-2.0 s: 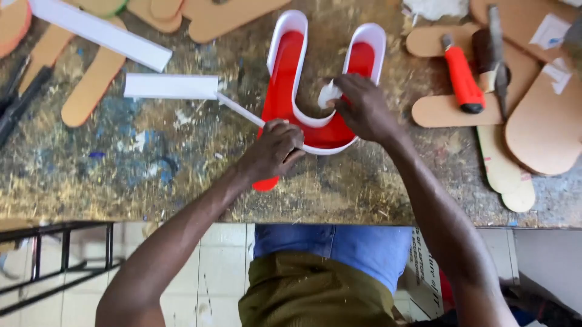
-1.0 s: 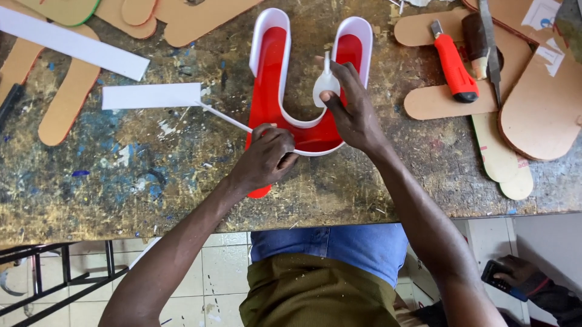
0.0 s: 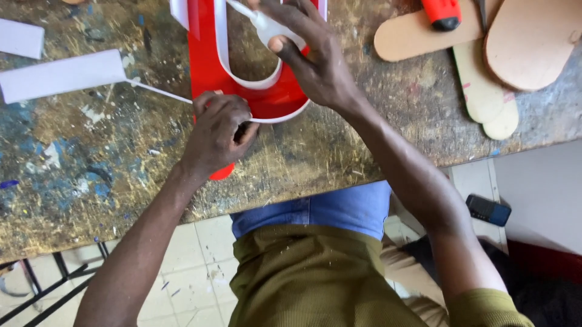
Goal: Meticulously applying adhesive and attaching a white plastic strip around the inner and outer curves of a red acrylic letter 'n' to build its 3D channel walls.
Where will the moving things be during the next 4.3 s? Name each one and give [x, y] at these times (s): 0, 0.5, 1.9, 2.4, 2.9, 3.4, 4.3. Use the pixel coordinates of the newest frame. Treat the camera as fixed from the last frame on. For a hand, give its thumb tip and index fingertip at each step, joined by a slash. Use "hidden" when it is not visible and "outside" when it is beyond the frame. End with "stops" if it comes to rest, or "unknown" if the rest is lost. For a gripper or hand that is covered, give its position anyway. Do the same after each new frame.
long bent white plastic strip: [178, 98] [180, 99] [191, 102] [190, 102] [190, 102] [189, 99] [182, 99]
small white glue bottle: [273, 31] [279, 34] [269, 65] [271, 65] [273, 63] [282, 62] outside
left hand: [252, 120]/[247, 125] [255, 124]/[250, 131] [261, 128]/[256, 122] [261, 129]/[257, 122] [260, 128]/[257, 121] stops
right hand: [272, 43]/[260, 2] [265, 57]/[263, 11] [266, 67]/[257, 62] [261, 73]/[260, 64] [262, 70]/[261, 65] [273, 68]/[269, 62] outside

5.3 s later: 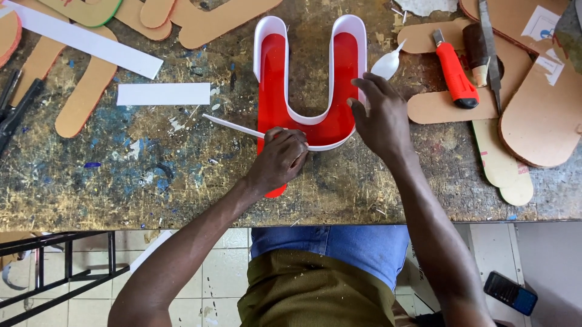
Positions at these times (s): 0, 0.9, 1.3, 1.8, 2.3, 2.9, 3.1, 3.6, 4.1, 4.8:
long bent white plastic strip: [250, 132] [250, 133] [229, 129] [252, 120] [254, 116] [251, 118] [250, 118] [250, 116] [250, 117] [271, 119]
left hand: [310, 151]/[304, 157] [309, 155]/[306, 155] [271, 137]/[284, 136] [281, 142]/[292, 139] [286, 144]/[294, 145] [289, 144]/[291, 146] [289, 143]/[290, 146] [287, 140]/[291, 147] [288, 140]/[294, 147] [308, 142]/[313, 149]
right hand: [352, 100]/[353, 83] [314, 107]/[302, 98] [317, 108]/[301, 99] [315, 109]/[297, 99] [303, 108]/[291, 103] [309, 109]/[299, 104] [308, 109]/[299, 104] [309, 105]/[303, 105] [308, 105]/[304, 108] [328, 104]/[324, 106]

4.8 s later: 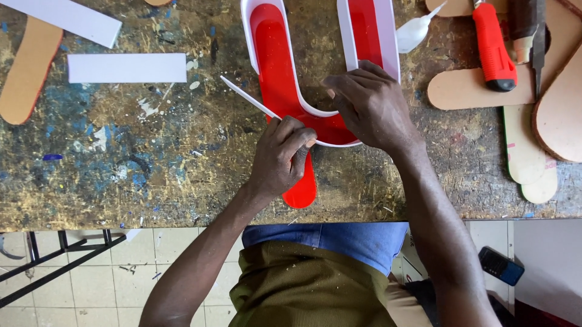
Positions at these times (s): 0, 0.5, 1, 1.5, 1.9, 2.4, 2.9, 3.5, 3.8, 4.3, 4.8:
red acrylic letter with white walls: [323, 127] [322, 129] [324, 131] [320, 130] [322, 129] [325, 127] [327, 128] [317, 131] [312, 134] stops
long bent white plastic strip: [262, 107] [262, 109] [260, 110] [260, 110] [260, 111] [261, 109] [263, 111] [270, 120] [269, 126] stops
small white glue bottle: [413, 33] [413, 33] [413, 33] [413, 33] [413, 33] [413, 33] [411, 31] [365, 92] [347, 106] stops
left hand: [309, 137]/[315, 144] [309, 138]/[312, 142] [309, 141]/[305, 144] [294, 139]/[303, 143] [309, 141]/[302, 145] [305, 140]/[304, 143] [296, 140]/[303, 141] [301, 146]/[301, 147] [292, 155]/[299, 149] stops
right hand: [334, 88]/[329, 89] [334, 90]/[329, 82] [342, 90]/[332, 80] [340, 89]/[330, 82] [346, 90]/[335, 80] [364, 90]/[360, 78] [406, 44]/[414, 31] [352, 119]/[357, 82] [335, 125]/[337, 99] [335, 124]/[335, 104] [341, 118]/[337, 104]

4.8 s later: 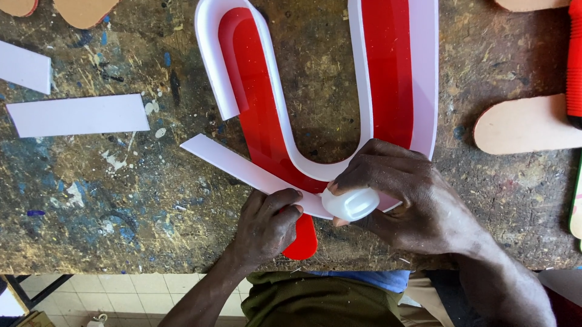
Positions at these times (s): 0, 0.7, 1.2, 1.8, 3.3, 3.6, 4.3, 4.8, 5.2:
red acrylic letter with white walls: [314, 184] [316, 186] [320, 188] [328, 182] [321, 204] [324, 204] [320, 204] stops
long bent white plastic strip: [256, 177] [256, 176] [254, 178] [248, 170] [237, 181] stops
small white glue bottle: [350, 202] [353, 199] [364, 197] [509, 44] [471, 41] stops
right hand: [341, 203]/[335, 193] [337, 213]/[336, 191] [347, 213]/[346, 194] [481, 65]/[514, 37] [415, 159]/[407, 159] [420, 159]/[410, 161] [414, 160]/[405, 160] [393, 170]/[387, 158] [342, 173]/[346, 157]

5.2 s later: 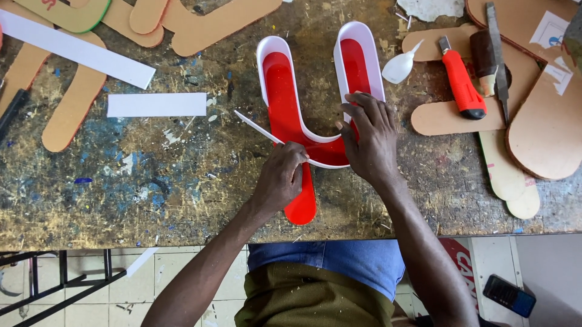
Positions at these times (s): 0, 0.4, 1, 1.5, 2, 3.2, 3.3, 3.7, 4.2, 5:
brown spray bottle with cream nozzle: [483, 58] [483, 58] [483, 58] [488, 62] [489, 105] [350, 131] [346, 131] [348, 126] [350, 130] [352, 130]
right hand: [338, 119]/[340, 109] [351, 117]/[345, 116] [367, 119]/[363, 115] [495, 85]/[477, 70] [507, 92]/[500, 77] [320, 144]/[341, 79] [326, 146]/[335, 90] [348, 133]/[331, 100] [328, 139]/[340, 94] [331, 130]/[340, 124]

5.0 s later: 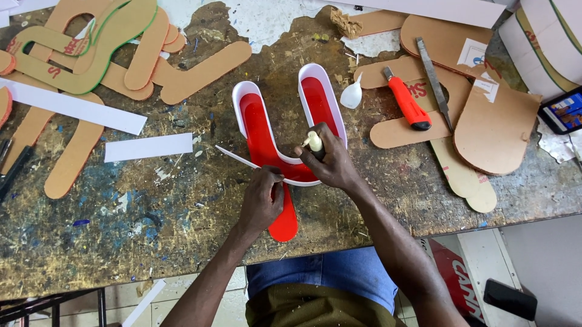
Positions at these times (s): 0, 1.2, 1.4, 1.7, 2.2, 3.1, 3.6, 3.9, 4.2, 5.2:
brown spray bottle with cream nozzle: [316, 147] [340, 172] [359, 178] [354, 185] [356, 183] [351, 186] [346, 184] [384, 161] [386, 125] [364, 134]
right hand: [298, 150]/[305, 144] [347, 162]/[335, 158] [366, 151]/[344, 167] [351, 155]/[342, 184] [354, 153]/[346, 180] [351, 159]/[341, 185] [346, 160]/[339, 186] [387, 138]/[374, 165] [378, 119]/[394, 102] [302, 150]/[304, 129]

